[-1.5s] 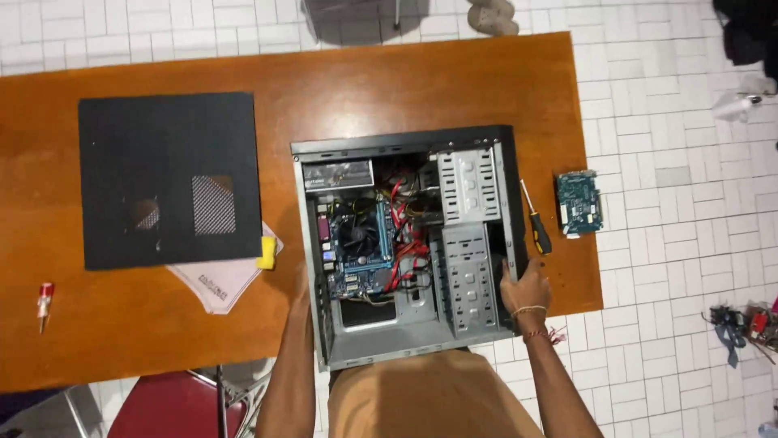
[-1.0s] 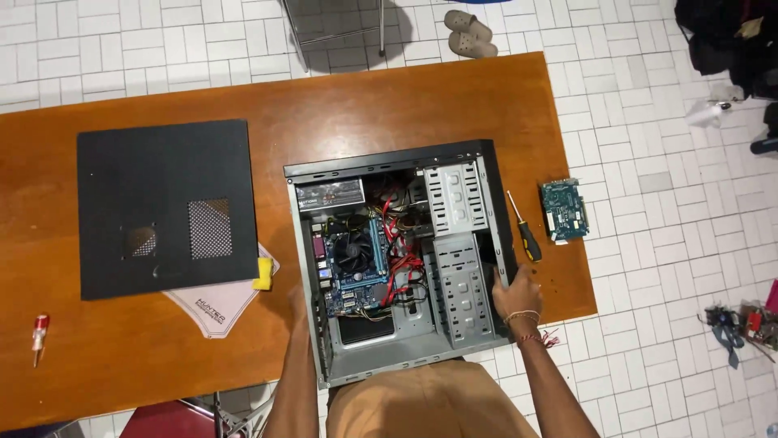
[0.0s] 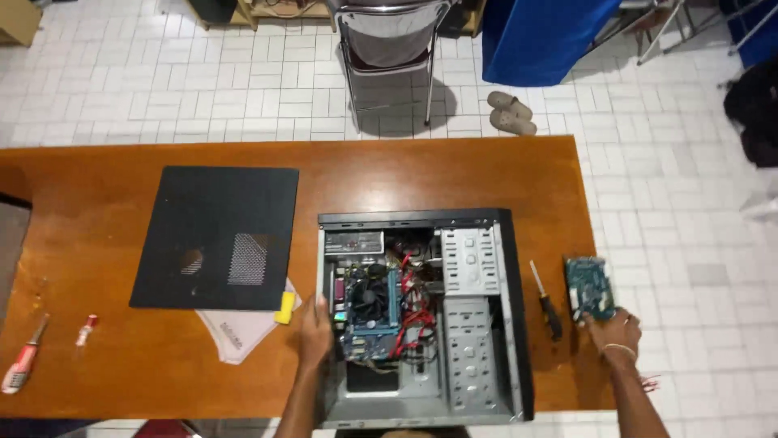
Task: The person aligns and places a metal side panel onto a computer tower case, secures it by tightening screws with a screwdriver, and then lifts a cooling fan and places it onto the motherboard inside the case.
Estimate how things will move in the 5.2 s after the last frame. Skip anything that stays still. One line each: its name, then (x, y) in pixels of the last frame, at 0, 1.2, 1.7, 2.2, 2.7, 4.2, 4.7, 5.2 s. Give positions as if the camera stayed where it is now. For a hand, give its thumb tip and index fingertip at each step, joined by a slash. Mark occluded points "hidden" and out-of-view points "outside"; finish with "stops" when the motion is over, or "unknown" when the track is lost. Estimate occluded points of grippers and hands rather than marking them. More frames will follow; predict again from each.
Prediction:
graphics card with black cooling fan: (590, 290) (598, 286) (615, 293) (596, 288) (429, 384) (386, 329) (385, 325) (408, 349)
left hand: (320, 300)/(322, 292) (329, 303)/(327, 294) (332, 297)/(329, 291) (343, 304)/(333, 293) (414, 382)/(422, 333) (365, 323)/(394, 308) (357, 318)/(393, 302) (403, 358)/(410, 324)
right hand: (585, 312)/(618, 309) (581, 302)/(587, 315) (621, 310)/(589, 309) (594, 356)/(549, 285) outside/(409, 389) (414, 404)/(415, 434) (445, 352)/(456, 336) (438, 354)/(431, 308)

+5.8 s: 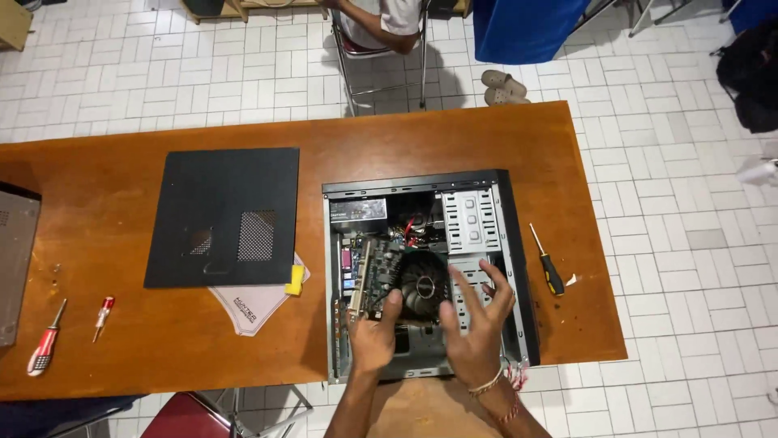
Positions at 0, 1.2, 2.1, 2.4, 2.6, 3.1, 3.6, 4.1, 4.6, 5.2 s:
graphics card with black cooling fan: (405, 282) (398, 274) (391, 274) (395, 271) (401, 269) (393, 268) (392, 266) (424, 293) (425, 317) (425, 312)
left hand: (398, 292)/(408, 294) (403, 303)/(384, 338) (398, 295)/(399, 293) (400, 296)/(407, 307) (378, 296)/(368, 268) (367, 294)/(376, 313) (356, 291)/(380, 281) (407, 368)/(394, 303) (424, 319)/(399, 255) (409, 330)/(378, 245)
right hand: (445, 303)/(451, 268) (415, 290)/(416, 269) (416, 312)/(409, 290) (432, 299)/(447, 260) (414, 299)/(431, 252) (414, 299)/(426, 252) (460, 286)/(465, 261) (467, 286)/(450, 266) (450, 299)/(440, 283) (416, 326)/(443, 291)

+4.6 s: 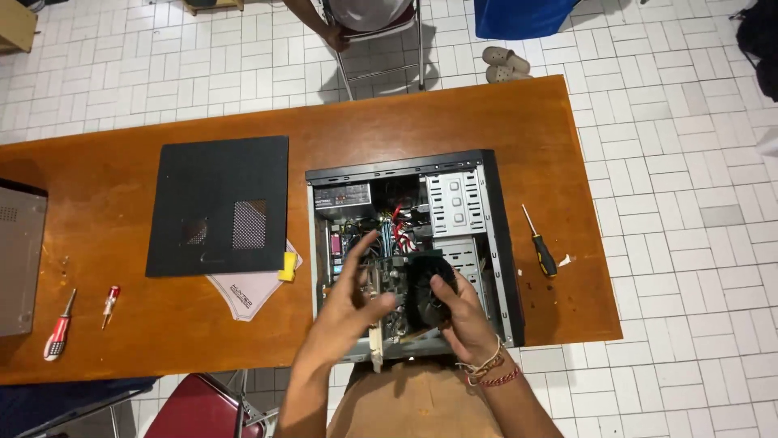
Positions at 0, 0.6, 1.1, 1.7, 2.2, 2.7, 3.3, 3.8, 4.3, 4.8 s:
graphics card with black cooling fan: (411, 296) (409, 291) (383, 273) (355, 262) (340, 270) (337, 271) (342, 269) (343, 264) (369, 273) (385, 282)
left hand: (396, 295)/(377, 233) (382, 307)/(354, 223) (392, 312)/(391, 261) (367, 274)/(353, 241) (340, 273)/(328, 257) (339, 275)/(329, 256) (345, 276)/(334, 257) (344, 270)/(334, 256) (373, 283)/(365, 263) (396, 293)/(389, 274)
right hand: (434, 277)/(427, 263) (400, 305)/(428, 269) (381, 292)/(388, 250) (423, 259)/(415, 249) (408, 294)/(415, 281) (406, 293)/(412, 300) (413, 295)/(415, 291) (408, 303)/(417, 282) (428, 305)/(425, 289) (447, 300)/(442, 292)

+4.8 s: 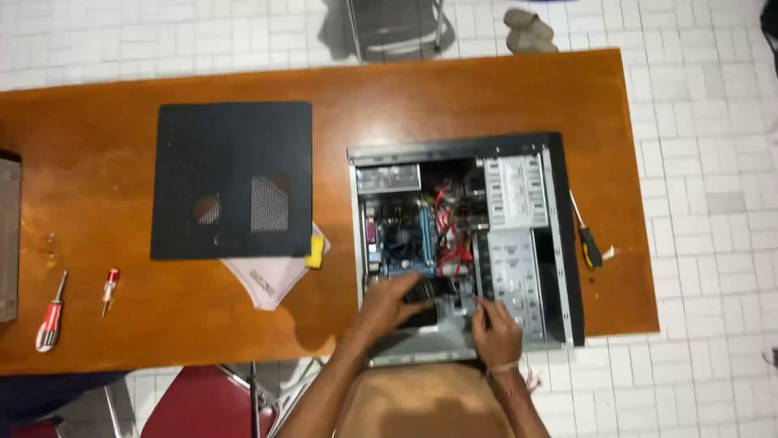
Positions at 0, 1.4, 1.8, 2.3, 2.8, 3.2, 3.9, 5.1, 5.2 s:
left hand: (432, 303)/(424, 282) (422, 295)/(423, 299) (425, 293)/(427, 294) (423, 291)/(424, 293) (422, 291)/(424, 290) (421, 291)/(425, 289) (420, 291)/(424, 288) (415, 286)/(421, 286) (414, 284)/(419, 285)
right hand: (481, 308)/(475, 299) (451, 287)/(438, 278) (447, 288)/(443, 284) (434, 307)/(445, 286) (435, 307)/(445, 285) (438, 307)/(437, 283) (444, 293)/(433, 281) (433, 290)/(440, 285) (432, 290)/(439, 286)

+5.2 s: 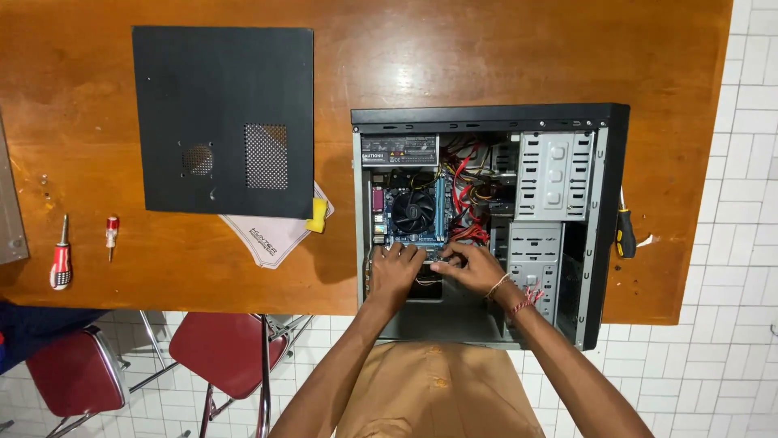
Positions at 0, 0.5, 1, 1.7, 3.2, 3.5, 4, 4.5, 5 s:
graphics card with black cooling fan: (408, 258) (407, 258) (404, 255) (406, 261) (415, 278) (427, 284) stops
left hand: (415, 257)/(421, 259) (414, 257)/(422, 259) (410, 254)/(418, 250) (419, 274)/(414, 254) (404, 295)/(414, 275) (409, 313)/(410, 295) (365, 297)/(343, 281) stops
right hand: (434, 267)/(443, 259) (434, 267)/(441, 261) (428, 264)/(437, 254) (436, 263)/(432, 255) (616, 290)/(613, 288) (643, 312)/(644, 306) (631, 306)/(636, 304) (596, 280)/(602, 278) (589, 275)/(594, 276)

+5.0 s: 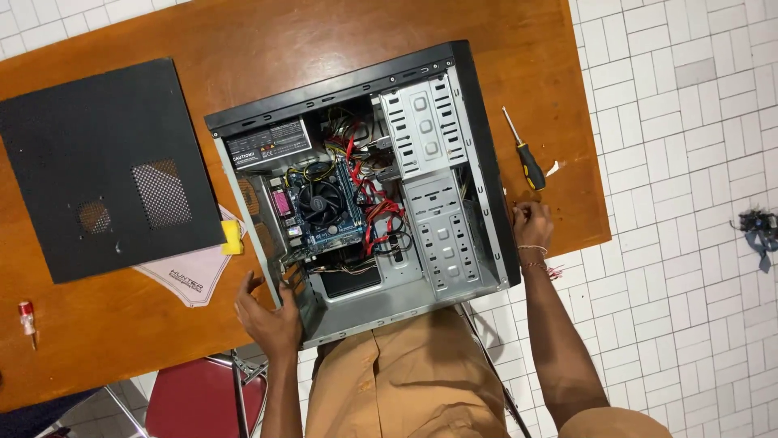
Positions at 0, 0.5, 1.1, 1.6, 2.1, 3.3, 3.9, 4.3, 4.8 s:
small screw: hidden hidden hidden hidden (553, 216) (472, 244) (462, 232) (454, 237) (449, 238)
left hand: (282, 288)/(250, 272) (279, 285)/(249, 272) (281, 285)/(249, 273) (281, 283)/(249, 272) (278, 284)/(247, 272) (310, 275)/(275, 265) (309, 257)/(293, 259) (305, 254)/(298, 258) (310, 256)/(298, 263)
right hand: (515, 207)/(520, 207) (525, 210)/(525, 210) (543, 215)/(544, 215) (559, 216)/(567, 217) (556, 213)/(563, 216) (473, 243)/(472, 241) (460, 229)/(468, 234) (454, 237)/(460, 239) (448, 236)/(455, 232)

